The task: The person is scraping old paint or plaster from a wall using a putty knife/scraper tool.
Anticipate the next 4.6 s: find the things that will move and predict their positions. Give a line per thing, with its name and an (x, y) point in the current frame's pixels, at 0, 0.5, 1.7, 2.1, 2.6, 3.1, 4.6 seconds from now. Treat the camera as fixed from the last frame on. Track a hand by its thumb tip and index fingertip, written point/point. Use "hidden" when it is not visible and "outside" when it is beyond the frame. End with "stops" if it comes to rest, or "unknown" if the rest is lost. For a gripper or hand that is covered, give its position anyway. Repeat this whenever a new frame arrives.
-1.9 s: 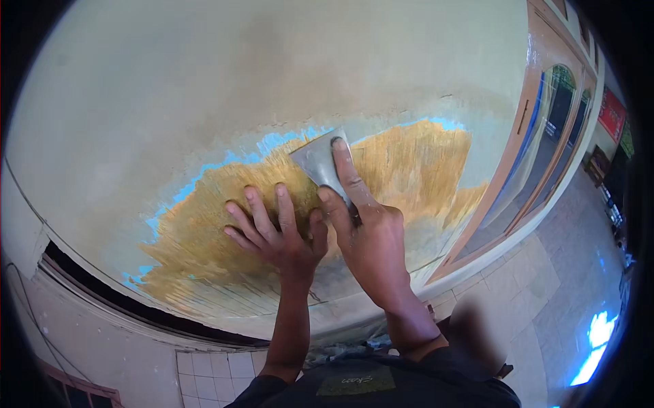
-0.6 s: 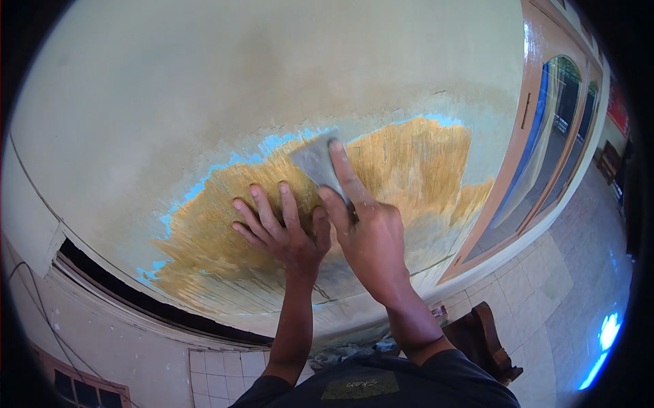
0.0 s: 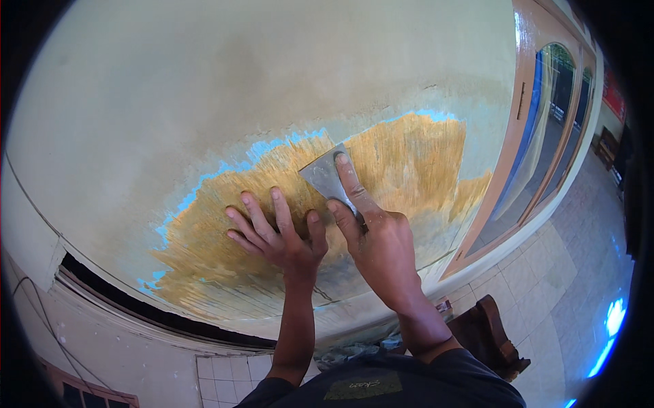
metal putty knife: (331, 184) (330, 175) (329, 168) (331, 169) (331, 179) (326, 172) (320, 178)
right hand: (331, 211)/(342, 163) (333, 201)/(345, 154) (334, 199)/(344, 152) (335, 198)/(345, 147) (332, 206)/(344, 156) (332, 201)/(340, 154) (326, 206)/(335, 158)

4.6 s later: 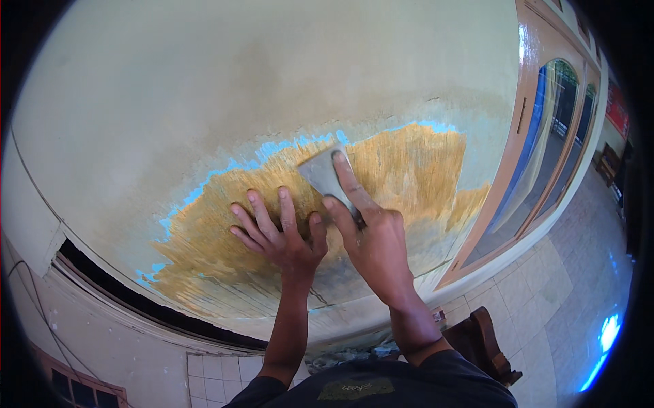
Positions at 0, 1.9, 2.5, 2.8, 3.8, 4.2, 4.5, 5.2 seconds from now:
metal putty knife: (327, 181) (322, 194) (325, 177) (328, 173) (305, 210) (243, 230) (203, 215) (225, 209)
right hand: (331, 207)/(342, 163) (323, 214)/(334, 168) (331, 205)/(343, 159) (334, 201)/(346, 155) (320, 228)/(321, 178) (259, 253)/(260, 230) (313, 150)/(335, 100) (323, 131)/(340, 80)

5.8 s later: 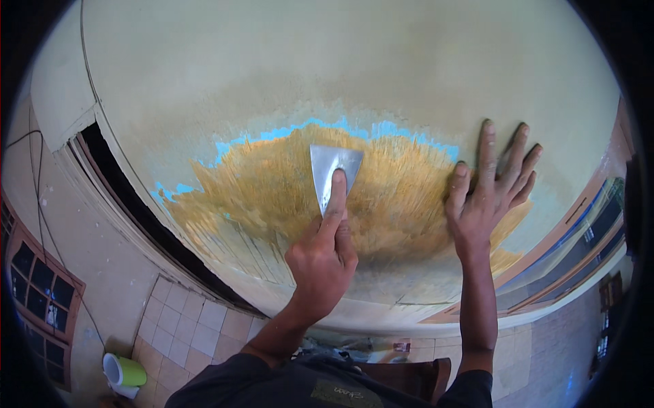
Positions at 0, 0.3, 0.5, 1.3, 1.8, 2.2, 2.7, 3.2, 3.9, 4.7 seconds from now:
metal putty knife: (332, 184) (330, 174) (326, 147) (340, 179) (341, 170) (341, 185) (346, 163) (349, 176) (348, 165) (347, 174)
left hand: (339, 214)/(341, 173) (339, 204)/(337, 162) (333, 193)/(331, 145) (344, 215)/(345, 169) (359, 204)/(363, 147) (354, 217)/(363, 159) (361, 198)/(369, 139) (363, 200)/(369, 146) (362, 203)/(371, 139) (365, 206)/(371, 150)
right hand: (463, 157)/(488, 117) (416, 139)/(441, 97) unknown

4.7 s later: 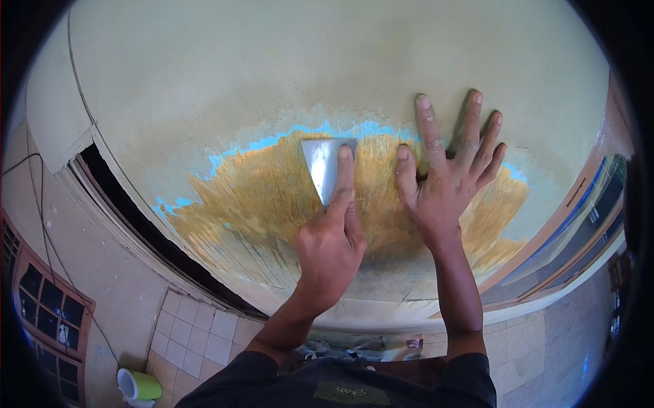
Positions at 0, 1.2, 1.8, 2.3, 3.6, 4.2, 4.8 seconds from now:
metal putty knife: (326, 176) (337, 176) (326, 169) (313, 166) (306, 162) (310, 188) (293, 172)
left hand: (347, 205)/(344, 151) (355, 200)/(355, 145) (346, 199)/(340, 146) (335, 196)/(323, 142) (329, 193)/(314, 137) (331, 210)/(319, 164) (318, 195)/(301, 149)

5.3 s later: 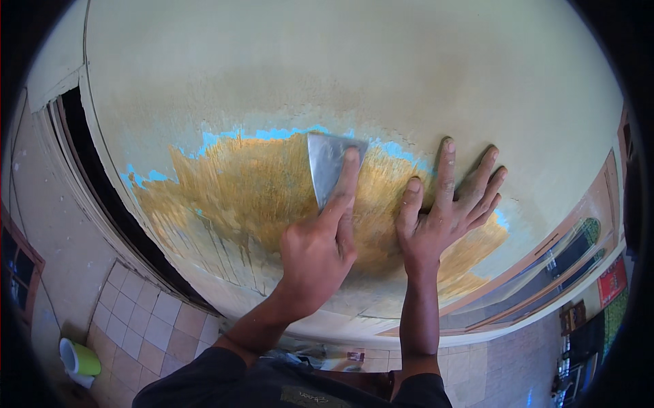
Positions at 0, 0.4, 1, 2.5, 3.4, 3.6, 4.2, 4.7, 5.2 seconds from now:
metal putty knife: (330, 176) (333, 169) (330, 174) (329, 183) (335, 195) (334, 182) (330, 167) (324, 191) (326, 178)
left hand: (343, 216)/(348, 160) (344, 207)/(352, 152) (343, 209)/(350, 158) (340, 218)/(351, 159) (346, 225)/(357, 167) (342, 218)/(355, 158) (342, 208)/(347, 147) (339, 221)/(345, 165) (340, 217)/(348, 160)

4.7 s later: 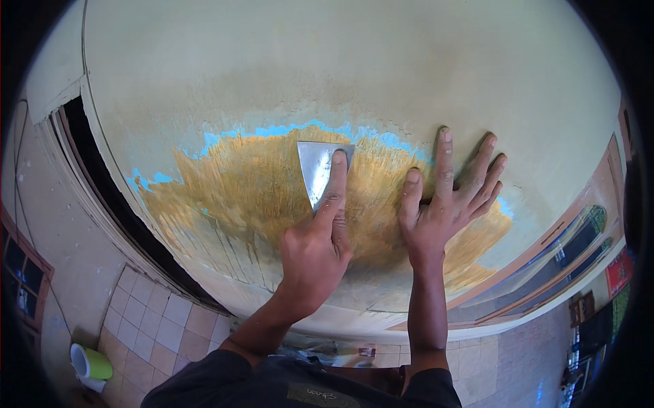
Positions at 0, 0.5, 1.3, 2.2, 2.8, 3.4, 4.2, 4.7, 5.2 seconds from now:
metal putty knife: (321, 181) (322, 168) (332, 165) (338, 175) (337, 158) (332, 167) (333, 168) (335, 156) (329, 174)
left hand: (337, 211)/(339, 154) (339, 207)/(342, 149) (341, 204)/(350, 144) (348, 209)/(361, 164) (350, 194)/(360, 139) (344, 201)/(352, 147) (345, 205)/(353, 147) (349, 201)/(357, 140) (344, 204)/(350, 148)

